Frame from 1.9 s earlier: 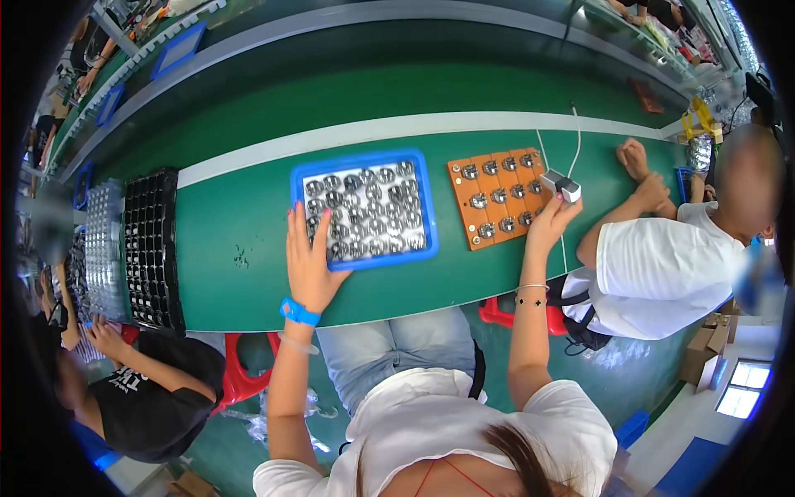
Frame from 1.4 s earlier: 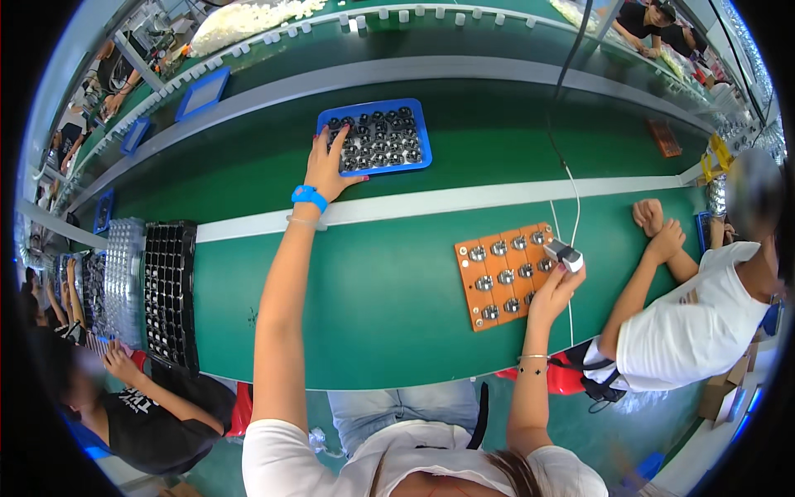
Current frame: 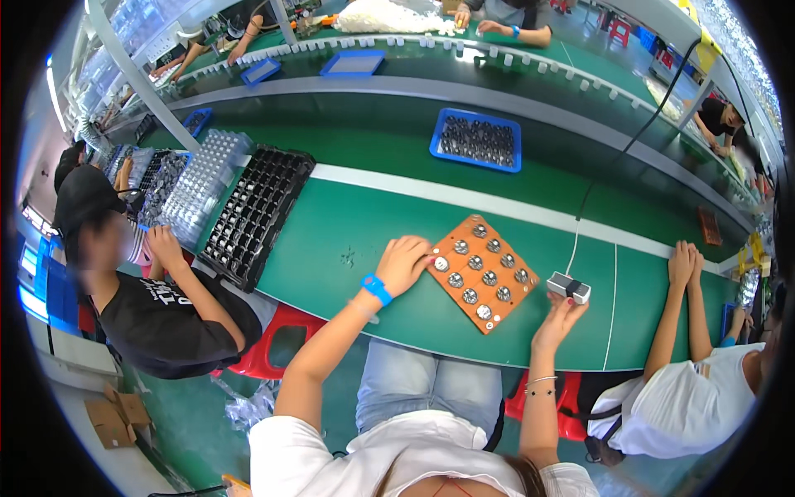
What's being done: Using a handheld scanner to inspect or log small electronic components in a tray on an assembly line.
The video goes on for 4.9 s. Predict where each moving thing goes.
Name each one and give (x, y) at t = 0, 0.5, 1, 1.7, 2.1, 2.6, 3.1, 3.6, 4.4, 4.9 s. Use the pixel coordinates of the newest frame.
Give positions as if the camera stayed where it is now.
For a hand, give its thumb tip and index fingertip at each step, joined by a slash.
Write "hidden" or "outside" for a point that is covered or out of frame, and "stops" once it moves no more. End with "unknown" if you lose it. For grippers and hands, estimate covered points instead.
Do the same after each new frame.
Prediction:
orange component holder board: (482, 273) (472, 318) (470, 317) (474, 312) stops
white and black corded scanner: (569, 287) (550, 299) (508, 285) (504, 283) (499, 287) (520, 283) (523, 282) (547, 280) (547, 305) (531, 308)
small round electronic component: (461, 247) (461, 247) (461, 247) (464, 289) (476, 289) hidden hidden hidden (470, 286) (470, 286)
small round electronic component: (485, 289) (485, 289) (485, 289) (485, 289) (488, 287) (491, 284) (503, 282) hidden hidden (486, 284)
left hand: (431, 261)/(429, 256) (422, 344)/(419, 339) (443, 300)/(445, 282) (463, 295)/(467, 275) (475, 298)/(478, 270) (492, 293)/(497, 268) (504, 293)/(509, 263) (505, 292)/(511, 268) (508, 311)/(510, 295) (503, 317)/(504, 310)
right hand: (569, 296)/(576, 284) (558, 308)/(568, 291) (499, 297)/(509, 273) (500, 294)/(507, 271) (496, 299)/(499, 274) (516, 293)/(522, 267) (518, 292)/(526, 267) (541, 288)/(551, 266) (541, 313)/(549, 289) (527, 316)/(534, 295)

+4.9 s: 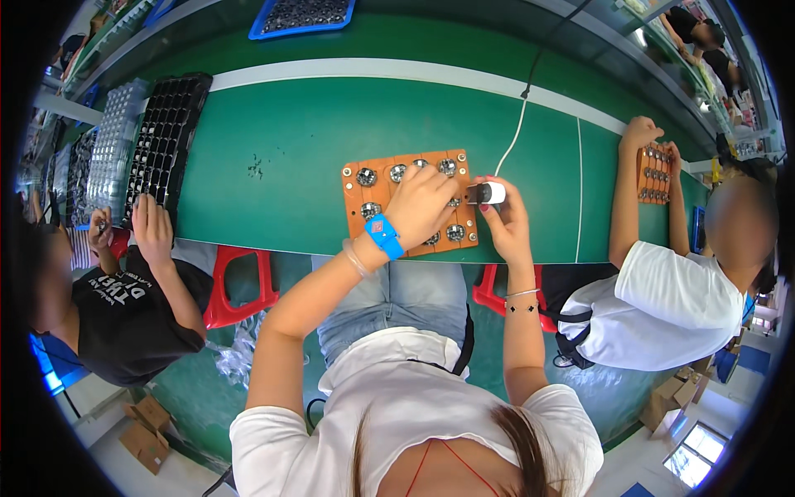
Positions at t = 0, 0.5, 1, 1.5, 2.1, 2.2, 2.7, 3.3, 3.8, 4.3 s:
white and black corded scanner: (486, 194) (493, 193) (492, 194) (521, 189) (480, 200) (472, 204) (496, 200) (442, 206) (453, 202) (426, 204)
small round electronic component: hidden hidden hidden hidden hidden hidden hidden (415, 209) (399, 204) (399, 204)
small round electronic component: (370, 211) (370, 211) (370, 211) (370, 211) (370, 211) (370, 211) hidden hidden (373, 207) (389, 211)
left hand: (451, 208)/(451, 198) (444, 207)/(448, 203) (457, 207)/(456, 201) (452, 216)/(450, 200) (442, 215)/(436, 206) (449, 217)/(444, 201) (418, 220)/(413, 197) (415, 221)/(407, 196) (381, 217)/(376, 195) (400, 224)/(388, 185)
right hand: (481, 205)/(487, 178) (485, 203)/(492, 178) (485, 205)/(491, 179) (513, 200)/(525, 172) (471, 213)/(475, 183) (467, 215)/(471, 184) (487, 213)/(499, 180) (438, 219)/(439, 187) (447, 216)/(453, 183) (423, 217)/(424, 183)

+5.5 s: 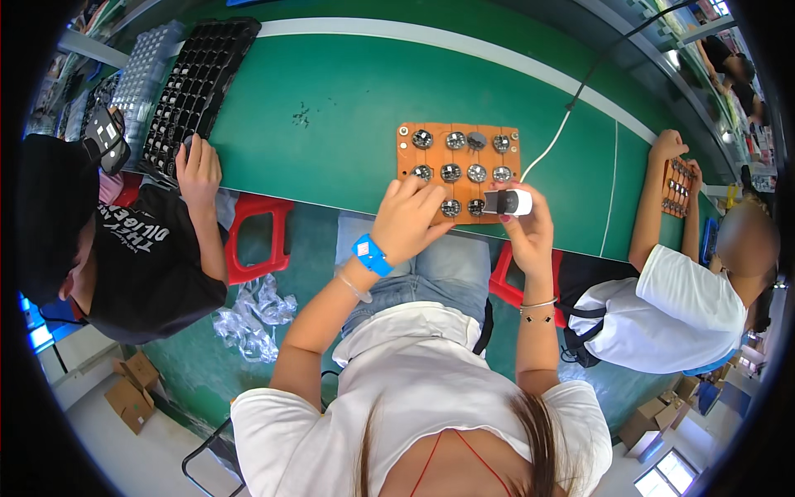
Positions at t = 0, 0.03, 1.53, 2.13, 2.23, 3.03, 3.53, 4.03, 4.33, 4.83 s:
orange component holder board: (458, 173) (458, 173) (458, 173) (458, 173) (458, 173) (463, 169) (475, 34) outside outside outside
white and black corded scanner: (508, 203) (506, 204) (516, 208) (545, 208) (535, 211) (569, 214) (552, 221) (547, 222) (552, 212) (509, 171)
small round electronic component: (476, 207) (476, 207) (489, 205) (494, 107) (494, 92) outside stops
small round electronic component: hidden hidden hidden (500, 205) (508, 208) (505, 1) stops
left hand: (440, 218)/(439, 199) (446, 219)/(444, 200) (488, 217)/(494, 191) (501, 214)/(508, 196) (508, 217)/(514, 197) (456, 225)/(440, 169) (460, 74)/(447, 14) (460, 18)/outside (472, 76)/(472, 29) (438, 161)/(430, 124)
right hand: (498, 214)/(508, 184) (498, 216)/(507, 186) (508, 218)/(516, 189) (538, 218)/(547, 190) (529, 220)/(537, 192) (559, 217)/(579, 207) (545, 225)/(564, 215) (540, 225)/(560, 216) (544, 215)/(562, 205) (499, 185)/(513, 161)

